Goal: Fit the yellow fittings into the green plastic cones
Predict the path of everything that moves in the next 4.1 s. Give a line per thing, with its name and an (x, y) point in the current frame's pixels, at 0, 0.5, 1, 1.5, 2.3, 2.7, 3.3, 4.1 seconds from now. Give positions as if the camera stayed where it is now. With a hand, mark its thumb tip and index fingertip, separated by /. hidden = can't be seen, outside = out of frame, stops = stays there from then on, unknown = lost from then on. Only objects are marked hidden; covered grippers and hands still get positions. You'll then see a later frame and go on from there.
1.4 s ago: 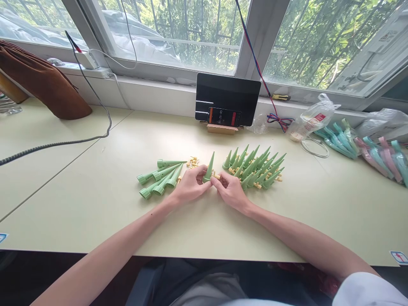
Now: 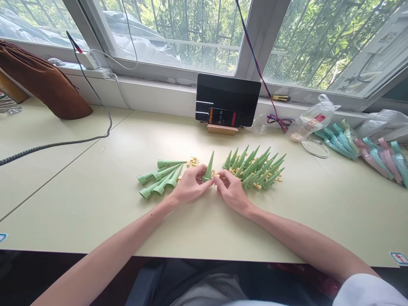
left hand: (215, 180)/(206, 180) (215, 182)/(205, 182) (215, 183)/(210, 181) (216, 180)/(210, 177) (214, 181)/(202, 181) (214, 182)/(204, 181) (215, 180)/(203, 181) (218, 183)/(218, 178)
right hand: (215, 178)/(215, 180) (216, 176)/(217, 188) (218, 173)/(219, 191) (214, 177)/(218, 192) (215, 176)/(216, 184) (217, 175)/(221, 190) (215, 177)/(216, 179) (217, 175)/(219, 186)

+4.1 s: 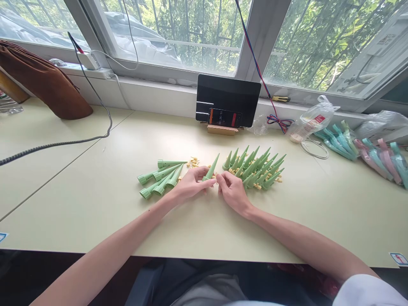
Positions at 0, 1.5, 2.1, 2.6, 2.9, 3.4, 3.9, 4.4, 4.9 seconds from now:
left hand: (218, 183)/(218, 178) (215, 179)/(213, 177) (216, 180)/(215, 179) (217, 182)/(217, 180) (217, 183)/(217, 180) (215, 175)/(219, 175) stops
right hand: (218, 175)/(219, 186) (214, 179)/(215, 181) (215, 178)/(215, 183) (217, 177)/(218, 188) (218, 177)/(220, 189) (218, 175)/(222, 188) (213, 183)/(215, 182) (212, 187)/(212, 188) (213, 187)/(212, 192)

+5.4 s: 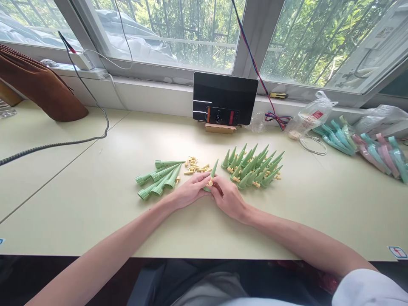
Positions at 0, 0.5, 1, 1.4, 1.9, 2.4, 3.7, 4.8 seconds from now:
green plastic cone: (212, 174) (213, 173) (212, 173) (208, 171) (205, 170) (205, 171) (206, 172) (209, 173)
left hand: (213, 178)/(218, 181) (213, 175)/(216, 182) (212, 175)/(215, 182) (212, 169)/(217, 170) (215, 177)/(214, 175) (216, 180)/(213, 176) (215, 181)/(214, 178) (212, 173)/(217, 166)
right hand: (212, 186)/(211, 191) (211, 185)/(212, 188) (211, 185)/(212, 188) (215, 179)/(215, 178) (215, 176)/(215, 176) (215, 175)/(214, 178) (216, 175)/(217, 180) (212, 183)/(211, 181)

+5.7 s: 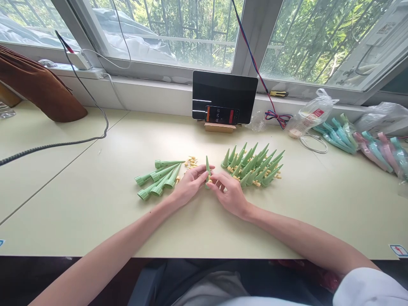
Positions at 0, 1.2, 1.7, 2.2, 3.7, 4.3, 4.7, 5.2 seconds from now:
green plastic cone: (208, 173) (209, 173) (208, 173) (205, 173) (211, 176) (214, 170) (220, 165) (225, 161)
small yellow fitting: (210, 181) (209, 181) (211, 181) (211, 180) hidden (218, 171) hidden hidden
left hand: (211, 172)/(216, 167) (211, 170)/(216, 168) (210, 169)/(216, 167) (211, 173)/(211, 171) (214, 178)/(214, 178) (216, 175)/(212, 179) (222, 171)/(221, 171) (225, 170)/(224, 165)
right hand: (210, 184)/(208, 183) (209, 185)/(208, 182) (212, 183)/(212, 184) (214, 182)/(214, 185) (207, 198)/(202, 202) (207, 197)/(205, 205) (208, 196)/(208, 204) (206, 197)/(203, 203)

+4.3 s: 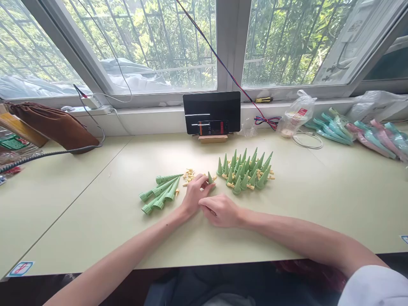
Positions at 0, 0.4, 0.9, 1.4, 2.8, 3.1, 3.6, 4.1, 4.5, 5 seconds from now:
green plastic cone: (210, 179) (216, 174) stops
green plastic cone: (172, 191) (172, 191) (172, 191) hidden hidden (176, 184) (181, 171) (200, 185) (200, 186) (204, 183)
left hand: (213, 184)/(210, 188) (219, 180)/(218, 180) (221, 178)/(220, 173) (194, 173)/(197, 168) (177, 186)/(177, 190) (178, 185)/(179, 188) (184, 169)/(186, 161) (202, 184)/(203, 178) (202, 182)/(204, 181) (206, 187)/(207, 186)
right hand: (205, 206)/(205, 213) (207, 205)/(207, 212) (205, 206)/(203, 212) (203, 205)/(202, 209) (203, 205)/(199, 206) (204, 205)/(200, 207) (206, 202)/(202, 205) (206, 195)/(204, 187) (204, 197)/(205, 195) (203, 195)/(207, 194)

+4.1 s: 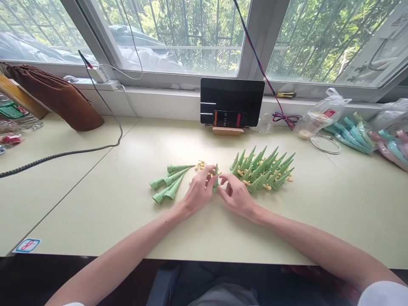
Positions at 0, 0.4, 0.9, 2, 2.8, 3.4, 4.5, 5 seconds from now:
green plastic cone: (215, 178) (215, 178) (219, 176) (210, 170) (212, 171) (211, 171) (214, 174) (215, 175)
small yellow fitting: hidden hidden hidden (216, 173) (218, 180) (217, 183) (223, 183) (223, 181)
left hand: (217, 177)/(218, 171) (217, 175)/(218, 174) (220, 180)/(220, 179) (214, 172)/(211, 172) (216, 173)/(213, 172) (215, 171)/(213, 171) (217, 174)/(216, 174) (218, 175)/(218, 175)
right hand: (220, 188)/(217, 180) (216, 191)/(218, 188) (217, 189)/(220, 188) (217, 190)/(215, 172) (220, 189)/(214, 183) (220, 187)/(216, 188) (226, 182)/(227, 183) (226, 182)/(226, 180)

